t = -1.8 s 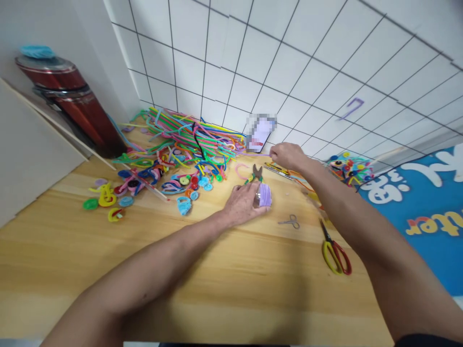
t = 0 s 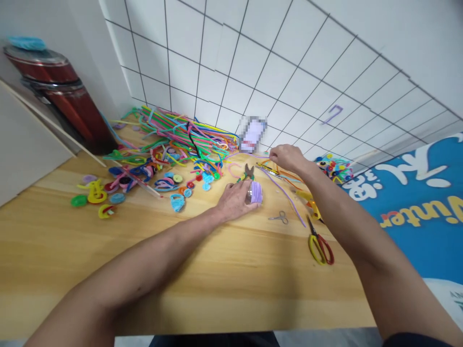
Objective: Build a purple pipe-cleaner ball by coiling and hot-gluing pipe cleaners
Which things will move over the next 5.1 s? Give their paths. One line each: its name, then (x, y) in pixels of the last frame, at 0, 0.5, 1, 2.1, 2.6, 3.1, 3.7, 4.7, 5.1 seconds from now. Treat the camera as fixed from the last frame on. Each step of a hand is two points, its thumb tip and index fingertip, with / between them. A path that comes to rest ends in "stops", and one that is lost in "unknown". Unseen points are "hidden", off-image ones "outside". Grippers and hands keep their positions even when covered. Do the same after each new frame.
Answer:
purple pipe cleaner: (257, 155) (282, 160) (292, 185) (309, 251) (310, 257) (319, 215) (366, 173) (282, 154) (285, 153)
left hand: (258, 204)/(254, 183) (258, 204)/(254, 185) (256, 202)/(251, 176) (287, 187)/(263, 183) (283, 211)/(259, 208) (278, 198)/(264, 199) (277, 201)/(266, 206) (298, 226)/(275, 226) (297, 215)/(279, 218)
right hand: (272, 157)/(271, 160) (292, 169)/(291, 174) (292, 192)/(291, 195) (315, 267)/(304, 266) (320, 272)/(313, 274) (314, 232)/(309, 229) (298, 196)/(282, 203) (303, 199)/(282, 206) (308, 192)/(289, 201)

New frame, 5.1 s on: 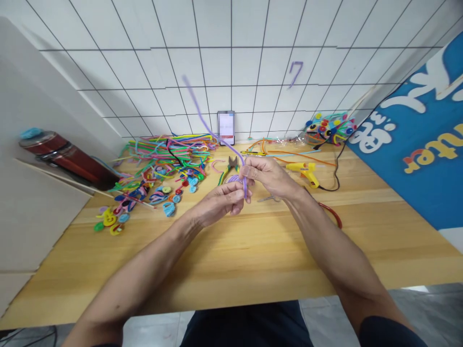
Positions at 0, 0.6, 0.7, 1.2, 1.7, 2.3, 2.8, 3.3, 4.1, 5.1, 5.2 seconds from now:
purple pipe cleaner: (216, 138) (262, 165) (268, 169) (280, 177) (278, 183) (267, 196) (251, 210) (249, 212) (247, 206) (258, 181) (258, 183)
left hand: (245, 191)/(245, 198) (268, 219)/(256, 225) (271, 227)/(260, 233) (268, 230)/(255, 234) (265, 231)/(250, 233) (256, 176)/(263, 185) (268, 171)/(261, 188) (269, 173)/(266, 179) (263, 178)/(263, 177) (265, 177)/(263, 183) (265, 177)/(264, 182)
right hand: (239, 167)/(245, 180) (258, 139)/(258, 149) (263, 134)/(264, 147) (286, 128)/(287, 142) (291, 132)/(290, 145) (254, 148)/(255, 163) (250, 154)/(253, 168) (254, 151)/(254, 168) (255, 150)/(258, 163) (263, 141)/(263, 155) (264, 142)/(261, 154)

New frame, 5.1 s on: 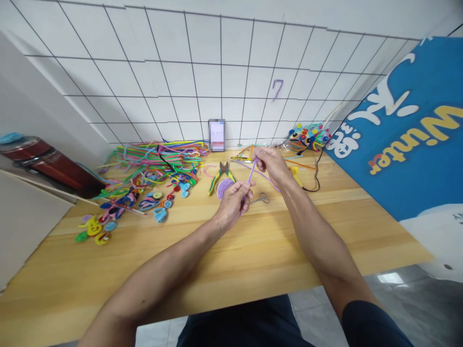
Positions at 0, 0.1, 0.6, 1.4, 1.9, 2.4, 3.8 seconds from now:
right hand: (251, 147)/(252, 160) (252, 148)/(250, 159) (246, 155)/(249, 170) (247, 156)/(247, 170) (252, 149)/(250, 163) (244, 155)/(245, 165) (246, 151)/(244, 159)

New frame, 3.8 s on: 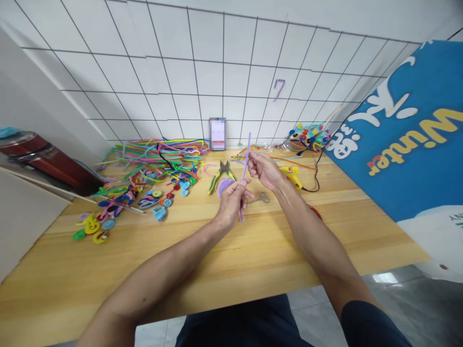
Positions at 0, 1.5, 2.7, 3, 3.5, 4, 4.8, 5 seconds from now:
purple pipe cleaner: (245, 176) (247, 174) (259, 164) (260, 166) (250, 174) (254, 172) (259, 178) (260, 182)
left hand: (248, 178)/(251, 181) (254, 182)/(256, 187) (254, 183)/(256, 191) (263, 193)/(262, 195) (255, 185)/(254, 185) (248, 181)/(246, 184) (253, 183)/(241, 196) (257, 187)/(247, 176)
right hand: (247, 151)/(245, 158) (244, 157)/(245, 167) (257, 144)/(259, 157) (256, 145)/(257, 158) (244, 156)/(246, 168) (246, 154)/(249, 165) (251, 162)/(253, 170) (253, 165)/(256, 172)

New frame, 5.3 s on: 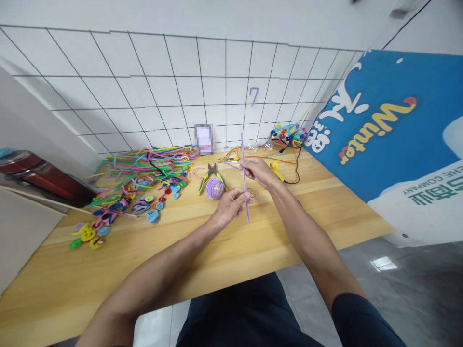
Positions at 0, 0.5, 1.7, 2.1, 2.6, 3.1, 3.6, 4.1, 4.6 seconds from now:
purple pipe cleaner: (245, 179) (244, 182) (266, 141) (247, 158) (240, 167) stops
left hand: (253, 192)/(250, 196) (253, 219)/(251, 224) (217, 203)/(214, 217) (215, 201)/(214, 178) (217, 199)/(214, 176) (220, 202)/(215, 181) stops
right hand: (237, 161)/(240, 170) (239, 162)/(242, 174) (287, 105)/(283, 114) (247, 157)/(243, 159) (236, 183)/(233, 182) (228, 190)/(226, 184) (226, 195)/(223, 190) (227, 200)/(224, 194) (236, 188)/(232, 189)

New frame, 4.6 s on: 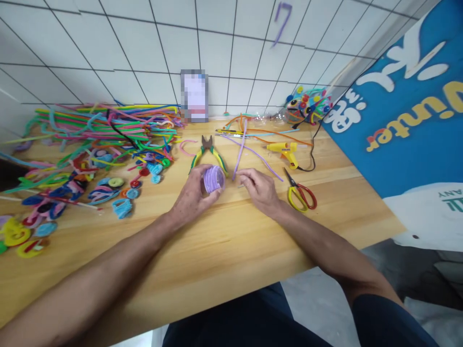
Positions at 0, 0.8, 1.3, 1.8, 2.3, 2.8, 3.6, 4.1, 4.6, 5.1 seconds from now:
yellow hot glue gun: (284, 150) (285, 147) (268, 152) (260, 169) (258, 171) (262, 171) (262, 173) (261, 172) (258, 171) (255, 171)
right hand: (240, 175)/(234, 176) (285, 154)/(289, 153) (251, 164)/(265, 165) (248, 177)/(260, 183) (248, 178)/(259, 185) (250, 177)/(252, 176) (244, 181)/(254, 179) (248, 179)/(255, 180) (248, 178)/(256, 184) (249, 176)/(258, 183)

